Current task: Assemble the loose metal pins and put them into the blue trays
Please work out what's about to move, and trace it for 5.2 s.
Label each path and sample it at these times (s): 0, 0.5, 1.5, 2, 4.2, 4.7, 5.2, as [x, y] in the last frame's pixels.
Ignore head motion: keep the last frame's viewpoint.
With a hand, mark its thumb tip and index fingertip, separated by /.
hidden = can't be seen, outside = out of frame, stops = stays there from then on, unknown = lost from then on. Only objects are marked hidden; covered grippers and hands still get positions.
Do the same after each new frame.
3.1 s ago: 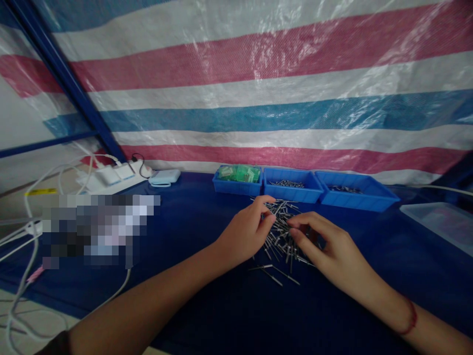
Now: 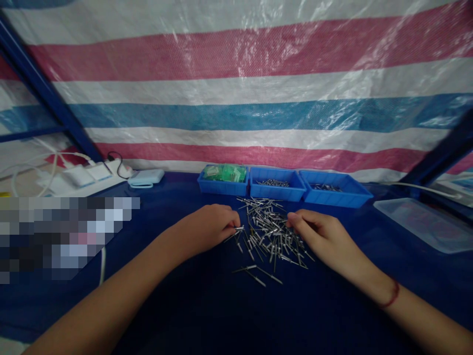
metal pin: [238, 230] [268, 234] [273, 227] [276, 223] hidden hidden hidden
left hand: [234, 229]/[237, 232] [264, 237]/[275, 233] [277, 232]/[279, 234] [276, 232]/[278, 233] unknown
right hand: [288, 216]/[293, 235] [276, 247]/[268, 250] [277, 242]/[276, 252] [277, 242]/[275, 250] [301, 206]/[302, 194] [291, 235]/[285, 239] [270, 234]/[264, 233]

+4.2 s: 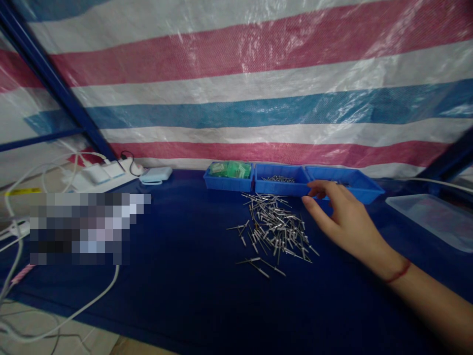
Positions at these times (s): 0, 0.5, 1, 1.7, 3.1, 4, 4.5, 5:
right hand: [304, 200]/[306, 189] [294, 230]/[288, 233] [273, 228]/[268, 228] [281, 226]/[274, 226] [281, 226]/[275, 222] [343, 174]/[346, 186] [297, 212]/[296, 211] [285, 227]/[280, 223]

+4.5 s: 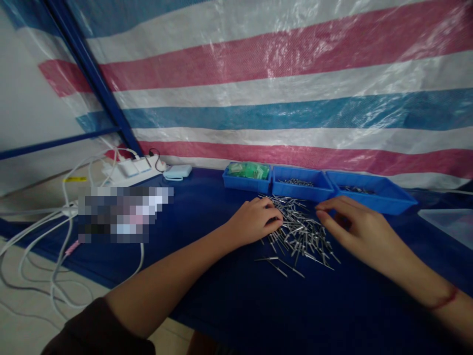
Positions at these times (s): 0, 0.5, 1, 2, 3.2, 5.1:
left hand: [283, 224]/[283, 222] [284, 229]/[281, 225] [283, 225]/[280, 223] [296, 226]/[297, 217] [293, 219]/[294, 217] [258, 221]/[260, 221]
right hand: [319, 214]/[317, 214] [305, 228]/[300, 225] [302, 229]/[297, 226] [297, 235]/[290, 227] [309, 220]/[305, 215] unknown

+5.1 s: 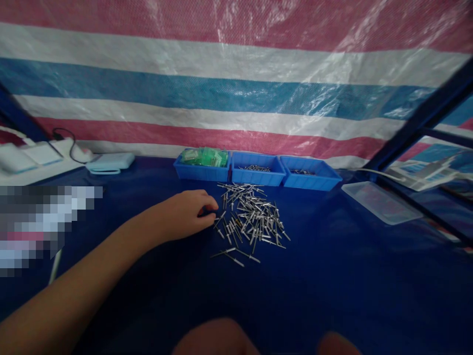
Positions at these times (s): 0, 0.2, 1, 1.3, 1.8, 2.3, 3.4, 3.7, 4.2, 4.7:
metal pin: hidden hidden hidden [251, 201] [250, 202] [248, 202] [277, 163] hidden hidden hidden
left hand: [215, 214]/[218, 213] [218, 218]/[219, 221] [240, 193]/[242, 195] [248, 204]/[250, 201] [253, 209]/[258, 209] [253, 205]/[256, 215] [235, 191]/[231, 182] [224, 191]/[229, 188] [203, 222]/[206, 219] [206, 218]/[204, 223]

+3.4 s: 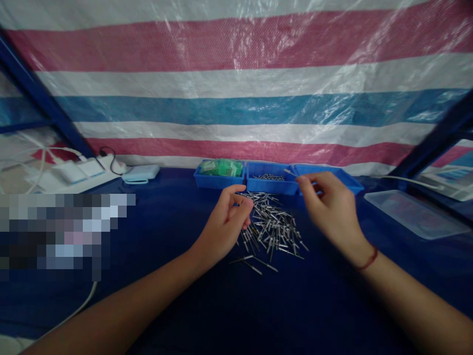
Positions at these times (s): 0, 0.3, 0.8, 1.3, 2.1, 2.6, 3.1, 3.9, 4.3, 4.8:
metal pin: hidden hidden hidden hidden [262, 212] [262, 213] [263, 212] [281, 179] hidden hidden
left hand: [252, 201]/[248, 191] [240, 200]/[245, 197] [222, 229]/[224, 226] [224, 225]/[222, 230] [265, 221]/[266, 220] [266, 222]/[270, 226] [267, 223]/[268, 224] [258, 211]/[255, 202] [257, 235]/[259, 229] [257, 233]/[255, 233]
right hand: [302, 181]/[299, 188] [325, 170]/[322, 182] [274, 210]/[271, 212] [263, 228]/[261, 236] [264, 216]/[261, 216] [266, 215]/[262, 214] [267, 215]/[264, 217] [294, 186]/[291, 194] [321, 169]/[315, 187] [276, 204]/[281, 215]

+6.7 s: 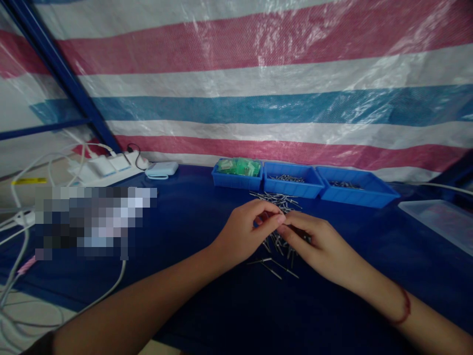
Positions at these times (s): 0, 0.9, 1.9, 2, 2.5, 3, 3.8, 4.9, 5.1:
left hand: [282, 218]/[283, 220] [277, 213]/[283, 210] [255, 212]/[265, 211] [256, 212]/[266, 212] [261, 216]/[261, 218] [278, 218]/[281, 220] [282, 223]/[284, 225] [283, 223]/[284, 223] [283, 223]/[282, 228]
right hand: [280, 227]/[281, 241] [286, 218]/[283, 216] [330, 183]/[331, 183] [318, 191]/[316, 189] [293, 212]/[289, 206] [285, 220]/[280, 216] stops

